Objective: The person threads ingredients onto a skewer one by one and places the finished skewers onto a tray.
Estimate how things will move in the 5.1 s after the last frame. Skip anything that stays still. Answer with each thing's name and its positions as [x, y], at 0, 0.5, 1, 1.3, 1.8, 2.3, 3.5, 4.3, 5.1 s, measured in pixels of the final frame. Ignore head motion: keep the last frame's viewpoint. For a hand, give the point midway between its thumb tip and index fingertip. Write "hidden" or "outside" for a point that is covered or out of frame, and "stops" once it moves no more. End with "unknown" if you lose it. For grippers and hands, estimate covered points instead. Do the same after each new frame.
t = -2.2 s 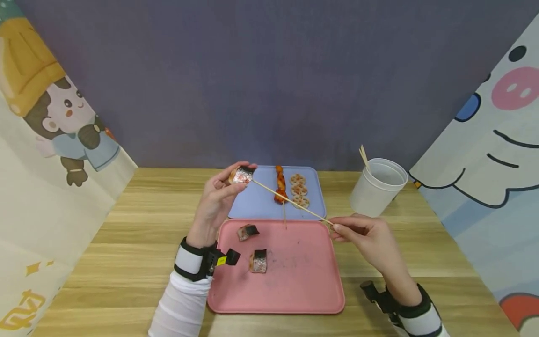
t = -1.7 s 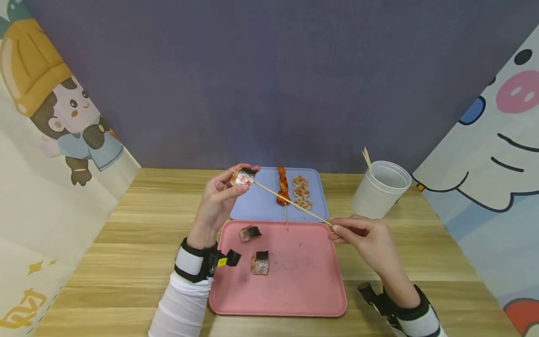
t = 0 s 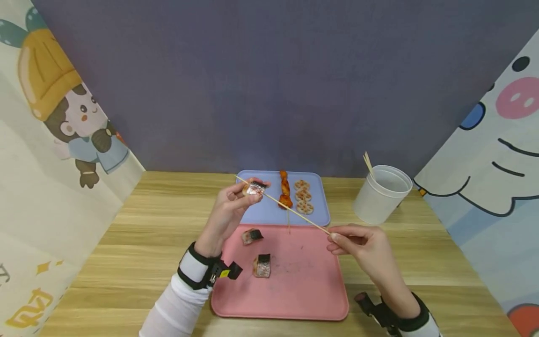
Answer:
wooden skewer: [286, 207] [285, 211] [278, 215] [279, 209] [279, 209] [276, 212] [272, 204] [329, 194] [334, 197]
silver and black fish chunk: [254, 190] [257, 194] [262, 203] [282, 213] [281, 213] [280, 217] [296, 228] [350, 215] [354, 216]
left hand: [262, 189] [263, 194] [271, 207] [290, 215] [288, 215] [287, 218] [305, 232] [271, 267] [264, 270]
right hand: [333, 235] [326, 241] [318, 247] [321, 243] [319, 246] [315, 249] [309, 238] [363, 226] [368, 225]

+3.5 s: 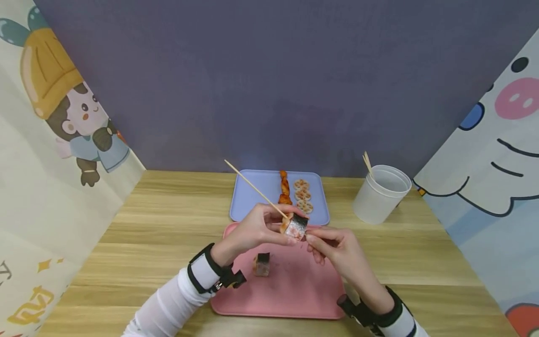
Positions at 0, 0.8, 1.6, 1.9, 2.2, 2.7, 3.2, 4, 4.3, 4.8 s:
wooden skewer: [271, 203] [328, 194] [333, 196] [330, 196] [328, 196] [325, 195] [317, 196] [304, 187] [305, 195] [300, 202]
silver and black fish chunk: [296, 227] [349, 214] [353, 215] [351, 215] [349, 214] [346, 214] [338, 214] [329, 205] [334, 213] [332, 222]
silver and black fish chunk: [262, 264] [264, 264] [264, 265] [264, 265] [266, 265] [267, 247] [267, 224] [246, 171] [239, 168] [236, 172]
left hand: [304, 230] [271, 266] [263, 269] [264, 267] [265, 269] [269, 250] [272, 226] [249, 172] [241, 167] [240, 171]
right hand: [308, 237] [362, 226] [367, 225] [364, 226] [363, 225] [360, 225] [353, 225] [344, 217] [349, 224] [350, 231]

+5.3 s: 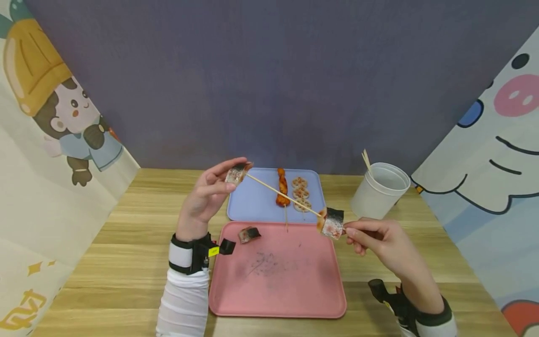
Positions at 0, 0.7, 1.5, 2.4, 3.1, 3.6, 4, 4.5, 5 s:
wooden skewer: [300, 204] [298, 207] [294, 203] [293, 200] [290, 198] [290, 197] [287, 196] [295, 193] [328, 194]
silver and black fish chunk: [332, 223] [333, 225] [327, 223] [325, 220] [319, 223] [317, 222] [316, 220] [324, 215] [353, 216]
silver and black fish chunk: [237, 174] [241, 182] [250, 179] [261, 183] [289, 202] [297, 208] [295, 206] [304, 201] [334, 201]
left hand: [240, 174] [245, 182] [252, 175] [266, 182] [297, 203] [303, 208] [302, 205] [283, 195] [257, 228]
right hand: [350, 232] [352, 232] [343, 231] [338, 229] [334, 232] [332, 231] [329, 230] [337, 225] [366, 227]

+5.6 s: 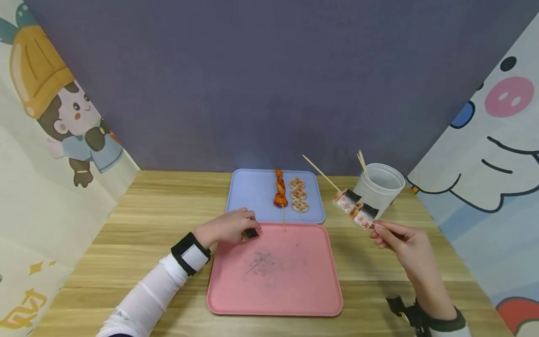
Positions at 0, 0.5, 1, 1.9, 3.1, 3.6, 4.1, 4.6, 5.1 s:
wooden skewer: [342, 193] [343, 192] [343, 193] [316, 198] [289, 193] [286, 199] stops
silver and black fish chunk: [365, 216] [366, 215] [365, 215] [339, 216] [319, 212] [318, 217] stops
silver and black fish chunk: [347, 201] [349, 201] [348, 201] [321, 204] [297, 201] [296, 207] stops
silver and black fish chunk: [248, 234] [247, 235] [246, 235] [242, 208] [220, 168] [212, 163] [216, 167] [220, 170] [223, 168]
left hand: [253, 237] [252, 237] [250, 237] [244, 210] [225, 166] [217, 162] [222, 166] [227, 172] [230, 168]
right hand: [378, 225] [379, 224] [378, 225] [353, 225] [333, 220] [333, 226] stops

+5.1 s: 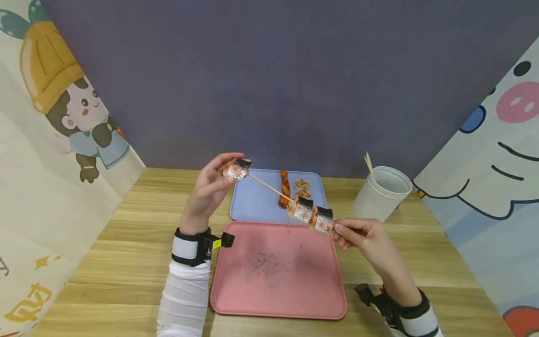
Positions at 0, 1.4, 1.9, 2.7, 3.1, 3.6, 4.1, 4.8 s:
silver and black fish chunk: [237, 168] [256, 171] [265, 175] [265, 175] [265, 176] [262, 176] [260, 177] [272, 185]
left hand: [238, 168] [257, 167] [267, 170] [269, 172] [269, 172] [265, 173] [263, 172] unknown

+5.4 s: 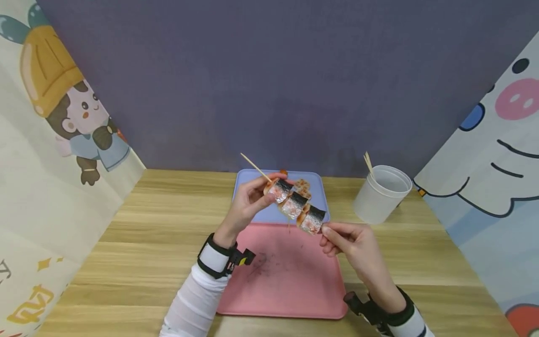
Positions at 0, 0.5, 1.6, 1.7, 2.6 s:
wooden skewer: [286, 194] [284, 201] [270, 194] [269, 196] [262, 202]
silver and black fish chunk: [312, 220] [305, 230] [270, 201] [269, 202] [261, 207]
silver and black fish chunk: [293, 206] [290, 211] [269, 191] [269, 193] [261, 198]
silver and black fish chunk: [279, 191] [279, 194] [268, 181] [267, 183] [261, 189]
left hand: [281, 187] [282, 186] [190, 205] [185, 206] [174, 209]
right hand: [324, 231] [314, 244] [273, 212] [272, 213] [262, 218]

